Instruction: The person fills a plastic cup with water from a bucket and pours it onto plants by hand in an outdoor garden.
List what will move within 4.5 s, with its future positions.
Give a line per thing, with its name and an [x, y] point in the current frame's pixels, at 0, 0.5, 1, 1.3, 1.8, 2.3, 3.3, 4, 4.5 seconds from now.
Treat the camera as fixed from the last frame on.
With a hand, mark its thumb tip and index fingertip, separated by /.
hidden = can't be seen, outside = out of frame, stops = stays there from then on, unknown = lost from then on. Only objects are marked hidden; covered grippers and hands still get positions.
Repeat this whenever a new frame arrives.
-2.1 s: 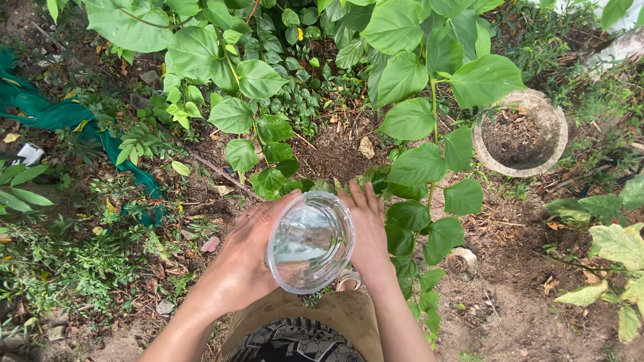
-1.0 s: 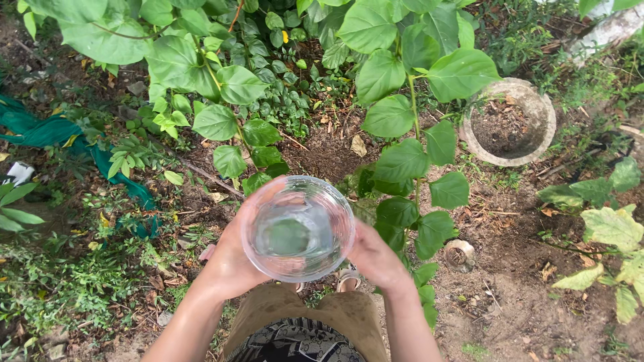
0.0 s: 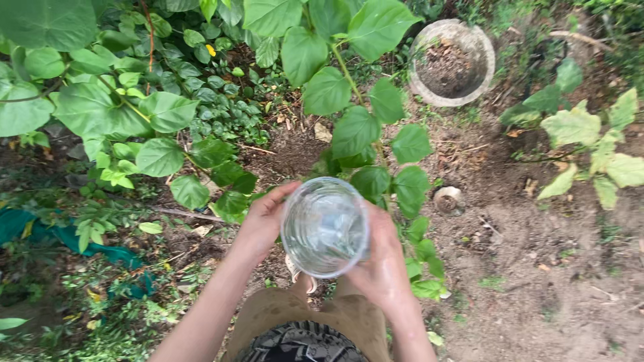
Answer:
clear plastic cup: [326, 227] [332, 219] [326, 216] [325, 216] [325, 220] [327, 222] [329, 219] [329, 214] [329, 212]
left hand: [297, 200]/[301, 184] [309, 194]/[300, 161] [306, 188]/[306, 169] [301, 185]/[312, 173] [304, 181]/[309, 172] [313, 189]/[310, 173] [322, 207]/[323, 185] [311, 195]/[319, 186] [322, 204]/[320, 179]
right hand: [328, 259]/[355, 199] [353, 250]/[364, 189] [349, 246]/[357, 186] [349, 244]/[355, 185] [351, 249]/[354, 187] [351, 249]/[355, 190] [354, 249]/[357, 187] [352, 241]/[356, 183] [351, 238]/[357, 180]

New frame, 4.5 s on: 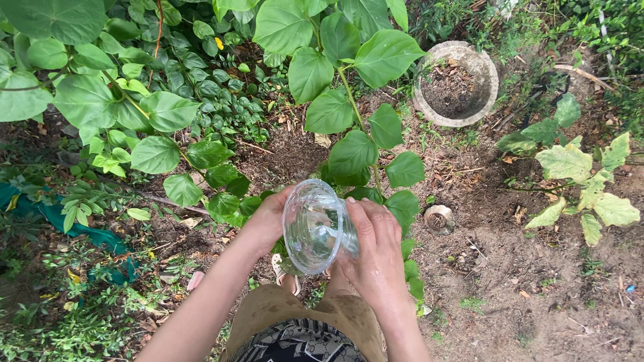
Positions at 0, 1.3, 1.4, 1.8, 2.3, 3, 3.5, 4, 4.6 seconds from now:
left hand: [314, 215]/[315, 189] [306, 201]/[318, 195] [310, 209]/[312, 190] [315, 206]/[324, 201] [305, 207]/[306, 187] [311, 206]/[320, 196] [307, 201]/[316, 193] [313, 209]/[317, 198] [312, 210]/[319, 201]
right hand: [339, 254]/[351, 200] [336, 247]/[349, 194] [335, 243]/[347, 193] [332, 242]/[347, 194] [338, 247]/[345, 194] [335, 245]/[343, 193] [332, 244]/[342, 193] [330, 244]/[339, 195] [332, 246]/[336, 198]

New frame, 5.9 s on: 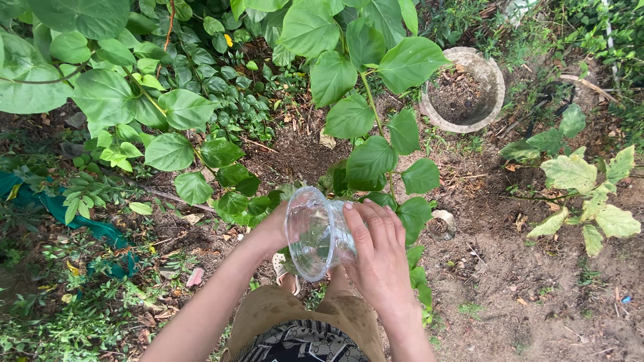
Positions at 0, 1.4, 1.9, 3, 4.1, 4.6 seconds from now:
clear plastic cup: [321, 233] [320, 235] [320, 224] [264, 230] [264, 239] [270, 241]
left hand: [321, 222]/[324, 210] [305, 197]/[312, 181] [325, 273]/[304, 185] [265, 246]/[268, 205] [259, 269]/[276, 217] [264, 268]/[281, 219]
right hand: [350, 257]/[348, 206] [343, 257]/[343, 207] [306, 254]/[340, 196] [303, 219]/[301, 213] [298, 233]/[293, 208] [296, 249]/[300, 205]

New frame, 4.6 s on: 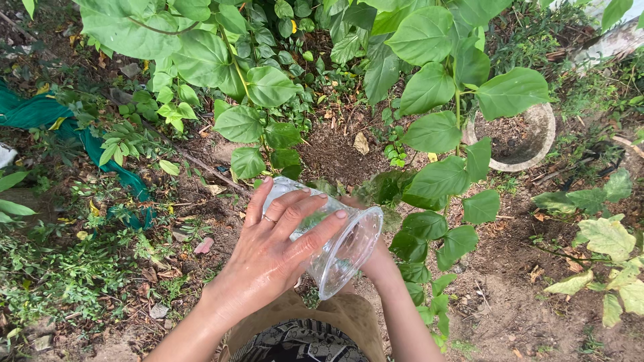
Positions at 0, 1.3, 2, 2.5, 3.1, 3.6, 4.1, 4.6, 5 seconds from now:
left hand: [306, 258]/[343, 215] [316, 255]/[354, 218] stops
right hand: [326, 245]/[339, 204] [332, 239]/[336, 203] [334, 235]/[337, 203] [335, 234]/[345, 198] stops

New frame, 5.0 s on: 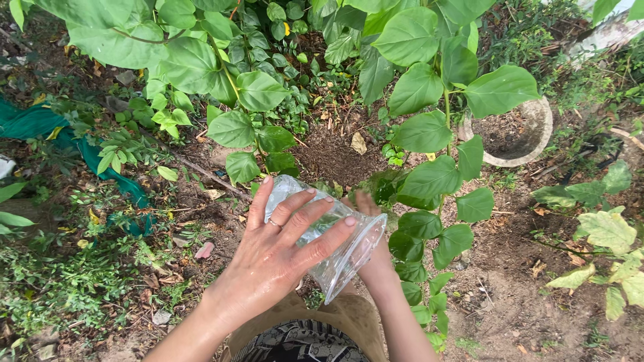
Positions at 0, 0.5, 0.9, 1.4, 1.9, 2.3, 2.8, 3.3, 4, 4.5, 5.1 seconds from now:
clear plastic cup: [323, 235] [325, 233] [324, 234] [326, 234] [335, 233] [331, 230] [335, 222] [372, 231] [385, 236] [382, 234] [379, 232]
left hand: [307, 249]/[352, 222] [309, 249]/[353, 222] [309, 250]/[353, 222] [311, 248]/[356, 222] [315, 248]/[365, 223] [322, 256]/[350, 214] [339, 263]/[322, 176] [322, 189]/[331, 171] [335, 196]/[343, 185] [348, 202]/[354, 185] [349, 214]/[357, 200]
right hand: [335, 230]/[342, 199] [335, 233]/[344, 202] [336, 234]/[342, 203] [337, 234]/[349, 201] [345, 234]/[352, 208] [340, 240]/[344, 218] [319, 273]/[353, 196] [364, 257]/[408, 203] [393, 262]/[413, 213] [390, 248]/[400, 209] [388, 243]/[398, 205]

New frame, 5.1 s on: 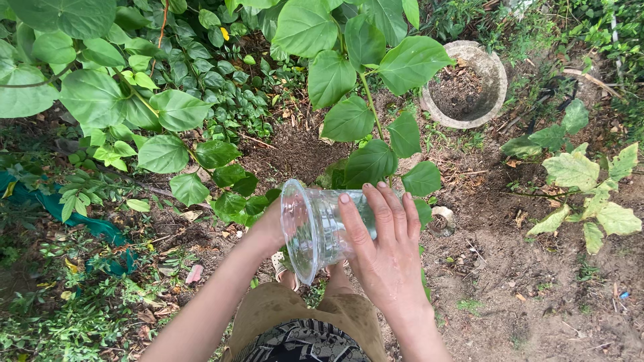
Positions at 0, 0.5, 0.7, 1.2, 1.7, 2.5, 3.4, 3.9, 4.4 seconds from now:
left hand: [314, 212]/[321, 195] [322, 222]/[327, 207] [316, 224]/[321, 208] [318, 226]/[323, 205] [310, 211]/[320, 204] [321, 221]/[321, 208] [317, 218]/[322, 203] [318, 225]/[320, 198] [315, 217]/[322, 199]
right hand: [346, 235]/[342, 198] [339, 235]/[337, 201] [341, 234]/[338, 200] [339, 235]/[332, 202] [340, 236]/[334, 207] [337, 238]/[332, 205] [336, 235]/[326, 206] stops

